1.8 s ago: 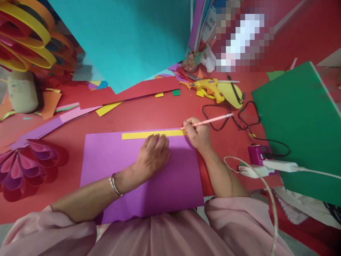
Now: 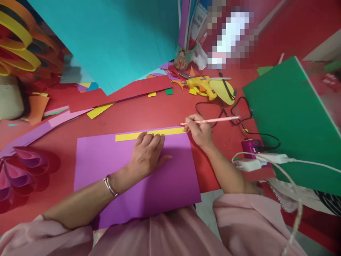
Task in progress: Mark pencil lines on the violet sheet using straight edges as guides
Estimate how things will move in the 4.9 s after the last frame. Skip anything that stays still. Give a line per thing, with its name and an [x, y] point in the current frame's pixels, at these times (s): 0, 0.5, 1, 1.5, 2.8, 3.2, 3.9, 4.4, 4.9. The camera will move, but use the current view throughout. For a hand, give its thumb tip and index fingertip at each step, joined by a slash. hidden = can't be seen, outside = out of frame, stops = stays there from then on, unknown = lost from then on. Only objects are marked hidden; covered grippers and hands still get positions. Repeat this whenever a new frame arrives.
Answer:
pink pencil: [210, 121] [211, 122] [210, 122] [210, 121] [217, 121] [216, 120] [215, 128] [201, 132] [192, 138]
yellow paper strip: [151, 134] [152, 134] [151, 134] [151, 134] [152, 134] [152, 133] [153, 133] [155, 140] [153, 144]
left hand: [171, 155]/[165, 138] [170, 155]/[167, 138] [170, 154]/[168, 137] [172, 155]/[166, 137] [172, 156]/[166, 137] [171, 155]/[167, 138] [169, 152]/[167, 138] [168, 151]/[166, 146] [169, 150]/[166, 143]
right hand: [187, 119]/[186, 125] [188, 121]/[187, 128] [187, 121]/[187, 128] [187, 120]/[187, 128] [195, 119]/[193, 126] [194, 119]/[193, 127] [198, 114]/[193, 117] [197, 115]/[191, 114] [181, 126]/[181, 123]

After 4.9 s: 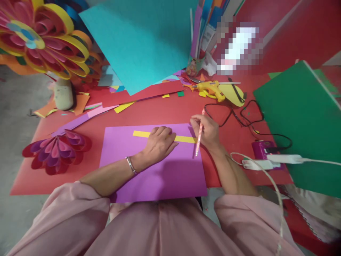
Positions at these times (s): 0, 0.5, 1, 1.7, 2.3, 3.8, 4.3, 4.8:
pink pencil: [200, 133] [188, 146] [192, 157] [196, 161] [232, 215] [198, 183] [189, 174] [199, 187]
yellow paper strip: [164, 137] [164, 137] [172, 136] [182, 136] [215, 150] [179, 157] [164, 157] [165, 167]
violet paper sheet: [153, 161] [153, 161] [153, 161] [153, 165] [151, 170] [159, 156] [173, 150] [171, 145]
left hand: [178, 142]/[175, 137] [159, 138]/[154, 122] [155, 134]/[149, 124] [143, 205]/[145, 170] [157, 194]/[161, 195] [149, 196]/[152, 174] [179, 185]/[173, 164] [166, 175]/[168, 158]
right hand: [190, 121]/[190, 119] [182, 145]/[186, 139] [191, 149]/[193, 150] [196, 154]/[195, 157] [218, 192]/[225, 201] [195, 172]/[197, 176] [182, 161]/[187, 163] [195, 176]/[195, 178]

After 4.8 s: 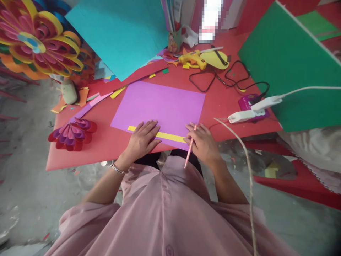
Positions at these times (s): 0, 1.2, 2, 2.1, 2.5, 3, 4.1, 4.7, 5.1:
pink pencil: [191, 146] [195, 142] [194, 130] [196, 128] [159, 134] [174, 131] [192, 137] [183, 129] [175, 132]
yellow paper strip: [158, 134] [158, 130] [161, 124] [160, 115] [139, 120] [149, 127] [160, 129] [170, 113] [164, 117]
violet paper sheet: [160, 114] [148, 107] [148, 107] [148, 107] [148, 107] [148, 107] [148, 107] [148, 109] [148, 116]
left hand: [160, 140]/[161, 127] [135, 137]/[138, 132] [134, 127]/[139, 125] [130, 125]/[133, 126] [160, 131]/[163, 134] [156, 142]/[154, 126] [163, 143]/[160, 126] [159, 146]/[155, 132] [148, 137]/[153, 130]
right hand: [186, 138]/[186, 140] [188, 136]/[190, 137] [188, 124]/[193, 127] [187, 123]/[195, 125] [152, 125]/[159, 126] [172, 125]/[172, 128] [188, 130]/[190, 132] [181, 125]/[183, 126] [171, 126]/[171, 129]

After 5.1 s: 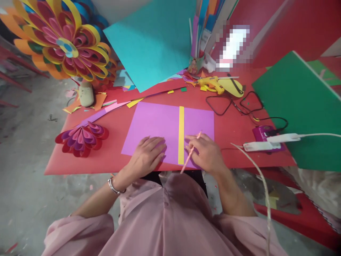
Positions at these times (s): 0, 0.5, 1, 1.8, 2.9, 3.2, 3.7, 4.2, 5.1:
pink pencil: [191, 152] [184, 151] [173, 148] [184, 160] [166, 139] [160, 135] [163, 133] stops
yellow paper strip: [181, 134] [183, 136] [176, 133] [173, 125] [170, 121] [160, 117] [164, 115] stops
violet paper sheet: [170, 134] [168, 139] [170, 142] [172, 145] [167, 133] stops
left hand: [164, 154]/[168, 146] [171, 171]/[167, 150] [161, 158]/[167, 149] [163, 142]/[162, 126] [159, 137]/[158, 126] [158, 133]/[155, 125] [160, 140]/[161, 128] [159, 138]/[155, 126] [159, 138]/[157, 126]
right hand: [187, 146]/[187, 148] [180, 144]/[181, 143] [170, 140]/[173, 140] [180, 152]/[182, 153] [161, 131]/[162, 132] [154, 129]/[154, 128] [159, 125]/[158, 126] stops

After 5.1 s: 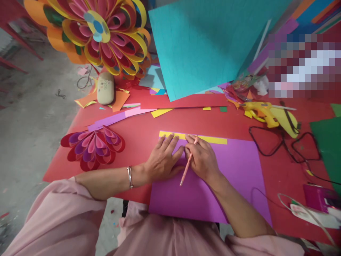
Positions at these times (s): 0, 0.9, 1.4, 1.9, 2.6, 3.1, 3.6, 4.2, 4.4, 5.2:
pink pencil: [189, 161] [188, 161] [188, 161] [189, 162] [188, 161] [188, 161] [189, 160] [210, 172] [234, 154] [191, 128]
right hand: [186, 149]/[183, 149] [186, 149]/[183, 149] [186, 149]/[183, 150] [186, 149]/[183, 148] [186, 149]/[184, 149] [186, 148]/[184, 149] [187, 148]/[183, 148] [194, 150]/[189, 143] [196, 137]/[188, 138] [171, 126]/[173, 132]

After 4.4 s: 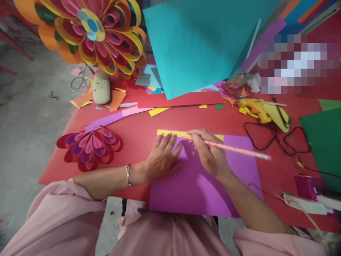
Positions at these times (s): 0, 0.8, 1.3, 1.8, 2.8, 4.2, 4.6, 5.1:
pink pencil: [229, 148] [188, 126] [188, 126] [188, 126] [201, 123] [197, 124] [199, 123] [212, 128]
right hand: [193, 134]/[185, 135] [169, 124]/[170, 130] [169, 125]/[170, 130] [169, 125]/[170, 130] [180, 121]/[179, 128] [178, 123]/[177, 130] [178, 122]/[178, 129] [190, 124]/[189, 130]

